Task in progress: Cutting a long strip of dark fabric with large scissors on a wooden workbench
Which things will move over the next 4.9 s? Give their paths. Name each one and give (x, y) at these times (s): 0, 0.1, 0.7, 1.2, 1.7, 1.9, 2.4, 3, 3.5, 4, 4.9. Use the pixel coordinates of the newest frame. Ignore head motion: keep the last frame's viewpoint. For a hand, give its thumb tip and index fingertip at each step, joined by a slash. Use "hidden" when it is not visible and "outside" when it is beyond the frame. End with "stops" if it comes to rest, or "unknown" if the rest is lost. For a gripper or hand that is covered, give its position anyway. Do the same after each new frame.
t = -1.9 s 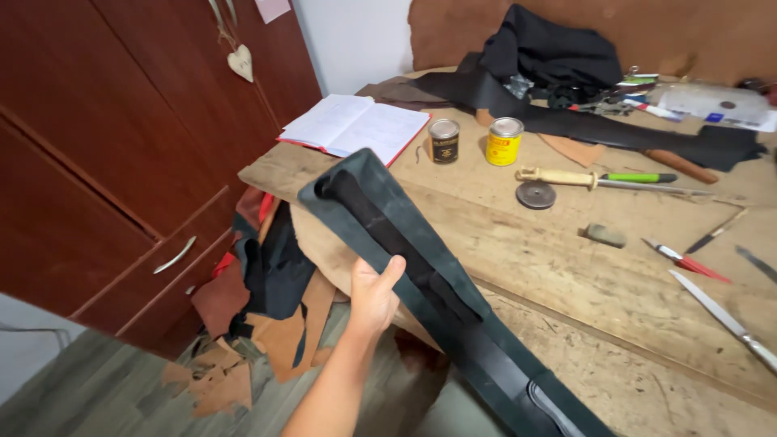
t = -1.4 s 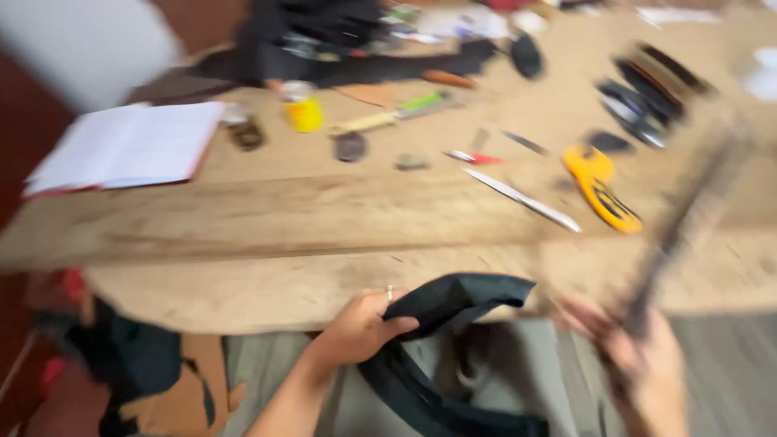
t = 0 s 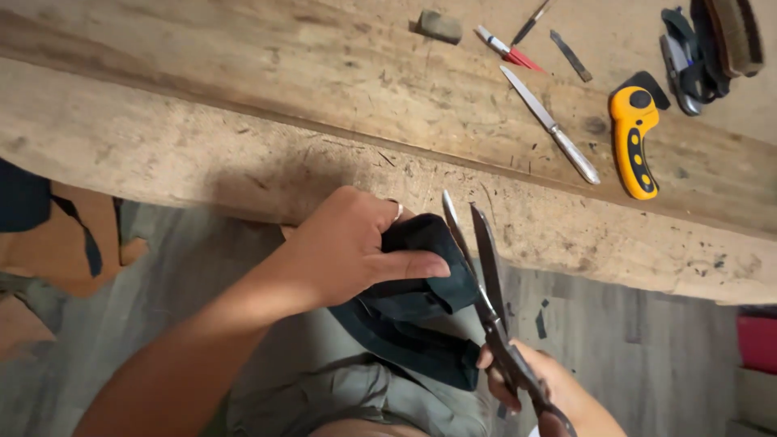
long dark green fabric strip: (407, 300) (412, 298) (413, 298) (415, 300) (413, 304) (418, 310) (418, 311) (422, 317) (424, 325) (421, 322) (377, 206)
large metal scissors: (492, 318) (493, 324) (501, 323) (499, 324) (505, 323) (509, 336) (505, 323) (502, 328) (507, 329) (505, 319) outside
left hand: (447, 266)/(361, 249) (450, 266)/(374, 261) (451, 268)/(370, 261) (450, 268)/(383, 272) (449, 271)/(371, 270) (456, 283)/(363, 263) (460, 283)/(364, 260) (463, 293)/(371, 267) (470, 299)/(379, 272) (471, 294)/(374, 264) (331, 265)/(310, 264)
right hand: (517, 382)/(479, 363) (501, 378)/(481, 372) (522, 394)/(499, 381) (556, 416)/(498, 386) (535, 405)/(506, 385) (540, 407)/(494, 382) (553, 413)/(503, 380) (545, 414)/(495, 378) (538, 411)/(492, 374) (538, 412)/(492, 367) (598, 186)/(718, 118)

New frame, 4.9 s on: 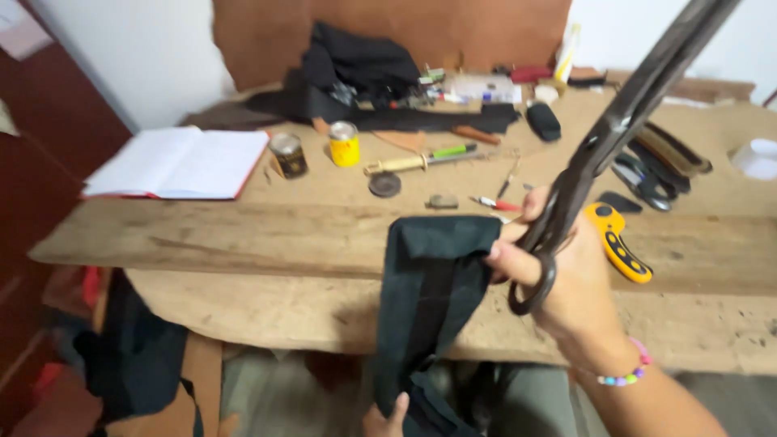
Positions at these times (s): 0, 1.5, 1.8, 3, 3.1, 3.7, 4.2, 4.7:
long dark green fabric strip: (427, 316) (383, 295) (389, 306) (395, 323) (395, 324) (395, 323) (395, 323) (400, 317)
large metal scissors: (603, 140) (549, 370) (545, 381) (517, 371) (518, 373) (520, 370) (522, 373) (533, 373)
left hand: (405, 392)/(387, 397) (463, 375)/(463, 365) (473, 361)/(461, 353) (483, 361)/(459, 349) (483, 362)/(460, 350) (485, 362)/(465, 352) (485, 362)/(463, 353) (486, 357)/(473, 351)
right hand: (492, 250)/(531, 217) (471, 406)/(497, 401) (564, 419)/(538, 430) (544, 381)/(532, 420) (544, 382)/(534, 423) (550, 379)/(535, 421) (548, 384)/(540, 426) (551, 405)/(527, 422)

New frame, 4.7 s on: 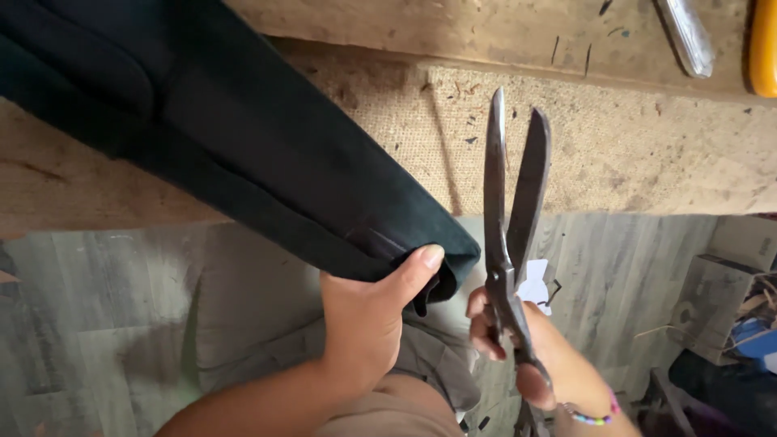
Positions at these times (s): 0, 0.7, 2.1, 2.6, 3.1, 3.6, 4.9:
long dark green fabric strip: (237, 140) (231, 138) (222, 110) (294, 3) outside outside hidden
large metal scissors: (506, 267) (477, 276) (632, 245) (735, 233) (596, 196) (580, 207) (651, 234)
left hand: (431, 248)/(406, 219) (435, 247)/(406, 220) (399, 285)/(402, 272) (611, 252)/(561, 209) (618, 150)/(580, 150) (596, 152)/(576, 100) unknown
right hand: (541, 393)/(468, 321) (520, 404)/(453, 321) (467, 287)/(512, 269) (562, 274)/(592, 266) (628, 319)/(513, 247) (620, 299)/(500, 219) (597, 361)/(545, 271)

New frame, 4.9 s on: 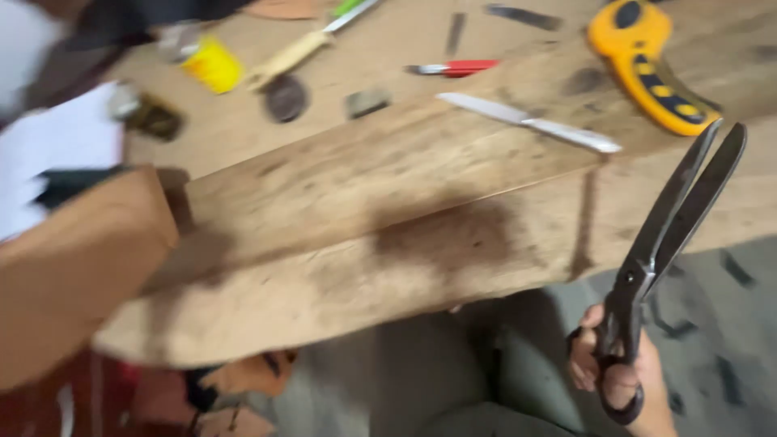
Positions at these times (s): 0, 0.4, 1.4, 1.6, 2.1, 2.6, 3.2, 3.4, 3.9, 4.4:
long dark green fabric strip: (79, 267) (138, 312) outside outside outside outside outside outside outside outside
large metal scissors: (641, 265) (535, 329) (460, 314) (361, 388) outside outside outside outside (352, 425) (343, 434)
right hand: (628, 379)/(586, 320) outside/(518, 398) outside/(414, 398) outside outside outside outside outside outside outside

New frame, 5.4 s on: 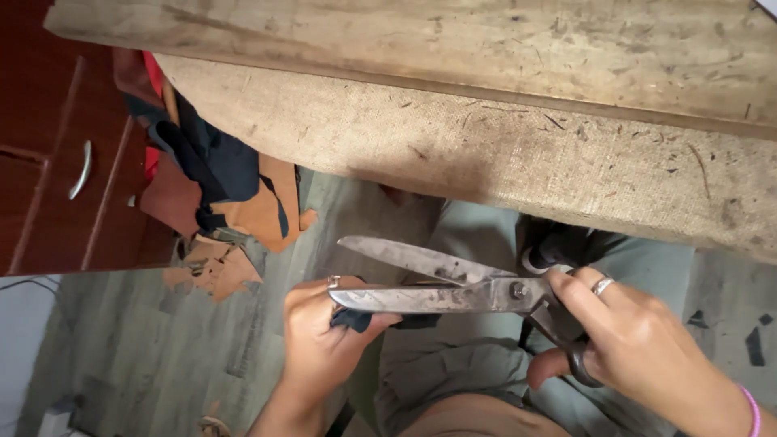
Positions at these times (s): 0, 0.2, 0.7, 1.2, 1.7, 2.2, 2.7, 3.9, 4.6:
long dark green fabric strip: (395, 319) (393, 328) (408, 335) (402, 303) (420, 296) (409, 290) (393, 311) (383, 309) (354, 294)
large metal scissors: (486, 289) (478, 300) (477, 312) (542, 264) (506, 304) (465, 266) (450, 289) (450, 291) (422, 277)
left hand: (401, 309)/(382, 311) (393, 316)/(386, 305) (387, 321)/(391, 302) (397, 298)/(397, 294) (417, 290)/(423, 284) (400, 280)/(380, 305) (380, 298)/(339, 336) (379, 302)/(349, 334) (338, 288)/(350, 289)
right hand: (529, 370)/(550, 281) (523, 377)/(544, 287) (534, 376)/(555, 292) (592, 372)/(556, 319) (585, 380)/(531, 362) (471, 380)/(501, 277) (471, 380)/(507, 282) (486, 374)/(519, 296) (432, 394)/(447, 299)

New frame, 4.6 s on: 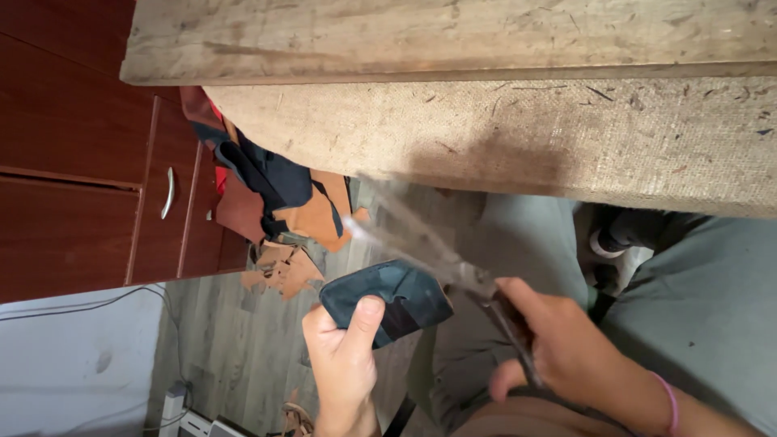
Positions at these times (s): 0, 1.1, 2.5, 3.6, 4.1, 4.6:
long dark green fabric strip: (388, 300) (377, 366) (381, 320) outside (390, 98) (469, 71)
large metal scissors: (465, 276) (449, 331) (540, 242) (529, 137) outside (775, 102)
left hand: (371, 295)/(385, 294) (360, 339)/(360, 321) (362, 319)/(379, 314) unknown
right hand: (482, 396)/(493, 297) (533, 369)/(516, 310) (529, 358)/(561, 298) (445, 240)/(476, 199) (703, 326)/(764, 298) (632, 217)/(689, 188)

